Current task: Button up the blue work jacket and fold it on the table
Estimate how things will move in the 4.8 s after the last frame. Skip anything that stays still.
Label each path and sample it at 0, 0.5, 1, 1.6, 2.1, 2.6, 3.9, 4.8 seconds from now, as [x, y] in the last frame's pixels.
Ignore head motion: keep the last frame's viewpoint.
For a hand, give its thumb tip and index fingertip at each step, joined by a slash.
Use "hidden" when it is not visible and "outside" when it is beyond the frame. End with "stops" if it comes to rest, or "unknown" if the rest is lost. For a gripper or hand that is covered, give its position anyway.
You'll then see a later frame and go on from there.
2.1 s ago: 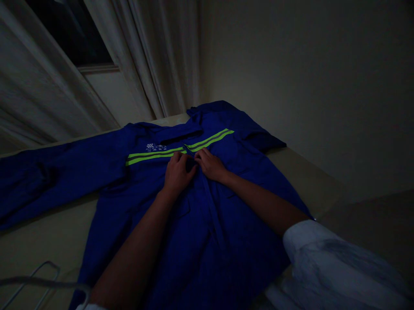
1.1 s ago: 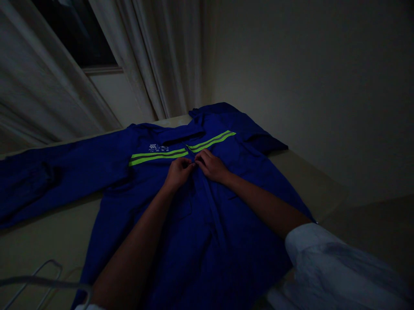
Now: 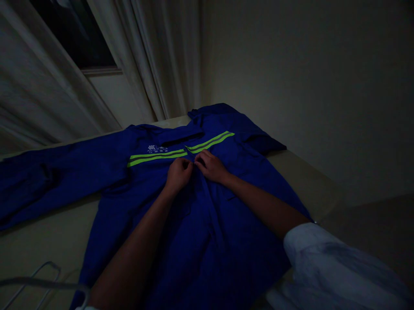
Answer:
left hand: [192, 163]/[193, 168] [193, 165]/[192, 167] [193, 165]/[192, 168] [193, 165]/[192, 164] [194, 167]/[193, 166] [200, 194]/[200, 190] [196, 191]/[201, 189] [194, 194]/[198, 194]
right hand: [196, 163]/[195, 163] [197, 161]/[196, 162] [196, 161]/[195, 163] [196, 164]/[194, 161] [211, 191]/[208, 187] [211, 185]/[210, 187] [206, 189]/[203, 189] [206, 194]/[202, 191]

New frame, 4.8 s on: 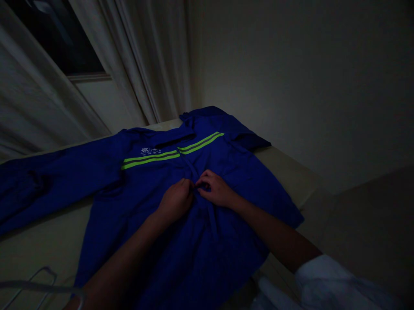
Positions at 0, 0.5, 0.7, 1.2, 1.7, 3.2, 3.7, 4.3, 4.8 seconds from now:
left hand: [188, 192]/[192, 191] [190, 191]/[192, 194] [190, 192]/[192, 196] [193, 192]/[194, 190] [194, 191]/[195, 191] [193, 188]/[191, 190] [194, 188]/[193, 190] [202, 221]/[203, 220] [207, 216]/[206, 217]
right hand: [200, 190]/[195, 188] [201, 191]/[197, 189] [200, 191]/[197, 189] [199, 192]/[197, 189] [198, 190]/[196, 188] [195, 184]/[195, 183] [202, 217]/[202, 207] [216, 216]/[215, 217] [216, 221]/[214, 221]

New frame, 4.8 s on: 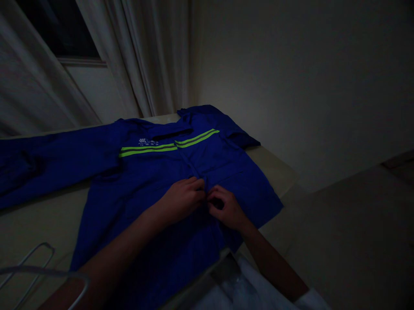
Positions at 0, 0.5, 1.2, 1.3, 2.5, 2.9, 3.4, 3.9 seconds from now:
left hand: [200, 202]/[200, 203] [199, 204]/[198, 205] [197, 206]/[198, 206] [197, 205]/[197, 206] [192, 205]/[195, 207] [195, 208]/[195, 208] stops

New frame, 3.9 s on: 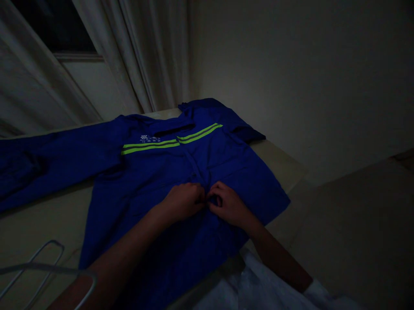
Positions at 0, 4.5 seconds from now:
blue work jacket with neon stripes: [192, 183] [186, 173]
left hand: [201, 203]/[201, 202] [192, 199]/[173, 157]
right hand: [210, 205]/[207, 202] [199, 138]/[192, 131]

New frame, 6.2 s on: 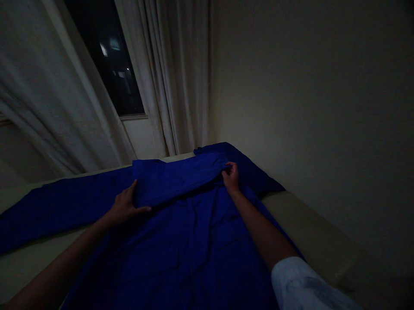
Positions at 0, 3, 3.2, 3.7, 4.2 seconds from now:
blue work jacket with neon stripes: [188, 232] [176, 250] [173, 248] [261, 231] hidden
right hand: [223, 172]/[225, 165] [261, 215]/[262, 208] [254, 222]/[252, 212] [287, 134]/[290, 128] unknown

